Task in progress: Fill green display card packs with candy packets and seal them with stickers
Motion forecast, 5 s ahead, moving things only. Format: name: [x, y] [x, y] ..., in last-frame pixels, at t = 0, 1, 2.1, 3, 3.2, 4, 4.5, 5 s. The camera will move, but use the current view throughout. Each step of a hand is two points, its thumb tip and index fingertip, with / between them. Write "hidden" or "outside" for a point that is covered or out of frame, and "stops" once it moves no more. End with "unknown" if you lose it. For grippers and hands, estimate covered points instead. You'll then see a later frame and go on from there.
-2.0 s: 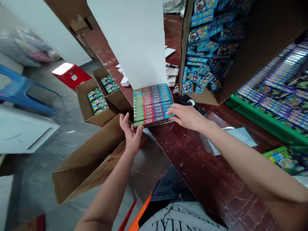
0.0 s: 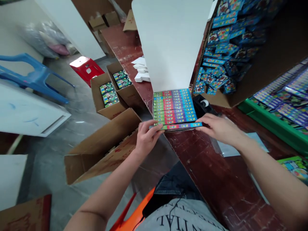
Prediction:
display box of colorful candy packs with white lid: [173, 99] [173, 99] [172, 107] [171, 113] [171, 113] [172, 113] [172, 113] [171, 110]
clear candy pack with green display card: [179, 126] [175, 133] [178, 150] [164, 101] [166, 101] [167, 105] [167, 105] [168, 94]
left hand: [162, 133]/[162, 127] [165, 141]/[163, 133] [182, 94]/[175, 96] [155, 114]/[148, 106] [156, 116]/[149, 107] [163, 127]/[163, 119] [175, 147]/[174, 131] [172, 142]/[174, 128]
right hand: [196, 130]/[196, 124] [189, 133]/[185, 131] [187, 150]/[183, 147] [169, 101]/[166, 98] [170, 103]/[166, 100] [171, 109]/[171, 111] [174, 114]/[172, 114] [180, 96]/[179, 93]

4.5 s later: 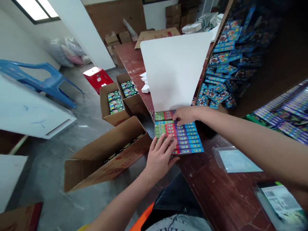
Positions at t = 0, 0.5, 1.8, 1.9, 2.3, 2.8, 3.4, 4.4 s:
clear candy pack with green display card: [172, 116] [173, 107] [258, 183] [257, 185] [277, 202] [265, 190] stops
blue candy packet: hidden hidden [286, 190] [283, 193] outside hidden hidden hidden
green candy packet: hidden hidden [261, 187] [261, 191] [286, 206] hidden hidden hidden
left hand: [178, 158]/[178, 142] [176, 152]/[178, 139] [277, 213]/[270, 168] [273, 213]/[270, 172] [249, 157]/[242, 155] [257, 164]/[285, 187] [253, 161]/[291, 190] [264, 171]/[280, 188]
right hand: [178, 125]/[175, 125] [184, 110]/[183, 106] outside/[302, 195] outside/[300, 198] outside outside outside outside/[272, 230]

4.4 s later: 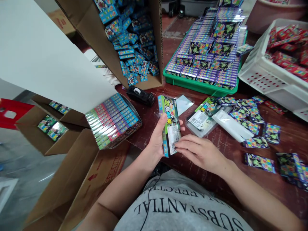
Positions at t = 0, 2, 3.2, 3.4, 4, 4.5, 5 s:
clear candy pack with green display card: [169, 125] [167, 123] [160, 118] [163, 120] [164, 121] [164, 121] [161, 117]
left hand: [164, 114]/[178, 119] [163, 109]/[174, 115] [153, 106]/[166, 110] [155, 106]/[169, 111] [158, 106]/[172, 114] [160, 108]/[171, 114] [154, 105]/[166, 111]
right hand: [182, 153]/[175, 148] [181, 144]/[179, 147] [180, 141]/[176, 140] [174, 148]/[168, 138] [176, 149]/[174, 144] [179, 143]/[177, 146] [174, 147]/[172, 136]

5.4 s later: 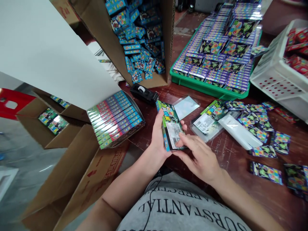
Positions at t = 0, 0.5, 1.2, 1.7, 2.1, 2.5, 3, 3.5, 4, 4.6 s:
clear candy pack with green display card: [171, 126] [170, 126] [170, 126] [170, 128] [172, 129] [171, 126] [170, 125] [165, 124] [170, 129] [188, 130]
left hand: [162, 110]/[182, 121] [160, 110]/[180, 119] [163, 110]/[179, 119] [164, 113]/[176, 119] [169, 114]/[181, 122] [164, 111]/[176, 119] [165, 110]/[177, 117] [158, 110]/[170, 116] [161, 113]/[179, 119] [197, 148]/[216, 145]
right hand: [178, 153]/[181, 135] [178, 154]/[183, 137] [180, 155]/[179, 135] [186, 151]/[177, 142] [188, 152]/[176, 135] [191, 151]/[184, 137] [186, 147]/[178, 136] [191, 149]/[184, 139] [186, 149]/[182, 149] [209, 141]/[206, 142]

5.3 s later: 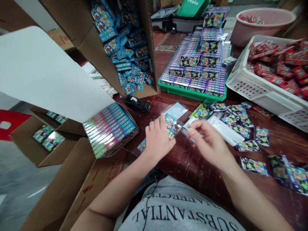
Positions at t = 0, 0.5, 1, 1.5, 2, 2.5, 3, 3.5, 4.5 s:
clear candy pack with green display card: [161, 132] [163, 135] [164, 136] [160, 136] [160, 138] [161, 137] [161, 136] [160, 137] [163, 149]
blue candy packet: [172, 124] [175, 124] [178, 127] [173, 131] [174, 130] [176, 126] [175, 127] [176, 133] [178, 148]
left hand: [170, 136]/[162, 115] [173, 134]/[165, 115] [169, 132]/[169, 116] [170, 142]/[166, 119] [171, 141]/[169, 120] [174, 138]/[172, 119] [174, 139]/[167, 117] [168, 144]/[171, 122] [170, 158]/[175, 132]
right hand: [192, 131]/[191, 130] [170, 151]/[176, 145] [170, 150]/[174, 148] [189, 135]/[191, 128] [178, 149]/[179, 138] [173, 146]/[175, 145] [173, 151]/[182, 137] [184, 137]/[182, 132] [183, 148]/[180, 147]

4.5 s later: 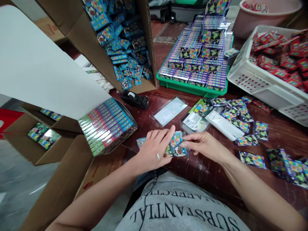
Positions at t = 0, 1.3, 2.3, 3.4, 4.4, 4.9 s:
clear candy pack with green display card: [163, 145] [174, 151] [158, 146] [155, 153] [156, 152] [159, 148]
blue candy packet: [179, 144] hidden [200, 144] [200, 144] [200, 144] hidden
green candy packet: [168, 148] [189, 152] [225, 149] stops
red candy packet: hidden hidden [224, 141] [189, 151] [182, 152] [189, 152]
left hand: [169, 154]/[175, 127] [181, 161]/[185, 137] [163, 157]/[167, 134] [151, 162]/[153, 133] [153, 160]/[163, 141] [155, 160]/[161, 136]
right hand: [183, 144]/[180, 143] [199, 151]/[195, 151] [242, 142]/[237, 138] [186, 158]/[193, 135] [188, 162]/[182, 142] [191, 165]/[189, 144]

